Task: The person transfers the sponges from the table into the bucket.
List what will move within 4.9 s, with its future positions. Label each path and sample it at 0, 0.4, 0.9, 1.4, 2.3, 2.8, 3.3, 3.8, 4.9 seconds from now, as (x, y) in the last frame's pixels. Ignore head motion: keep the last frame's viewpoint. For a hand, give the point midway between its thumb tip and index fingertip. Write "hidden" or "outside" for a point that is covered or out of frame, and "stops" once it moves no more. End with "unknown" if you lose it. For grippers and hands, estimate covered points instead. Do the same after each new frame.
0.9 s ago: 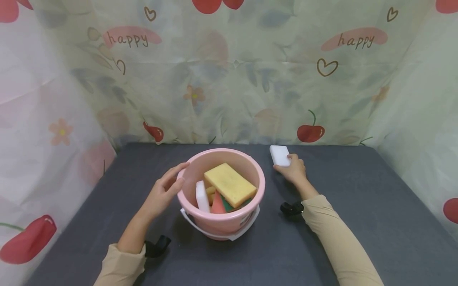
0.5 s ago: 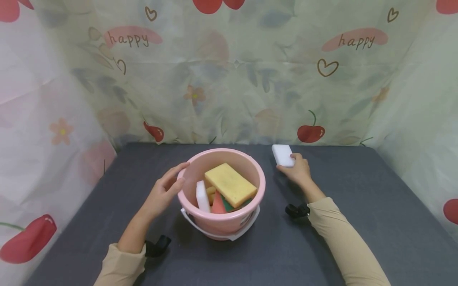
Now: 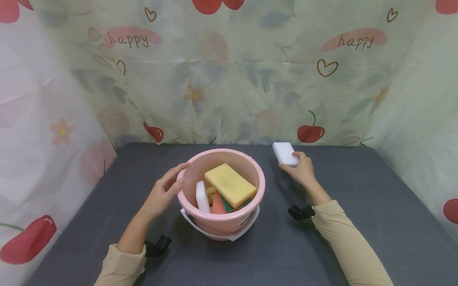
white rectangular sponge: (285, 154) (286, 152) (285, 150) (281, 147) (271, 147) (262, 152) (250, 158) (241, 164) (231, 170)
right hand: (286, 158) (287, 157) (287, 155) (284, 154) (275, 155) (267, 161) (256, 168) (249, 174) (240, 180)

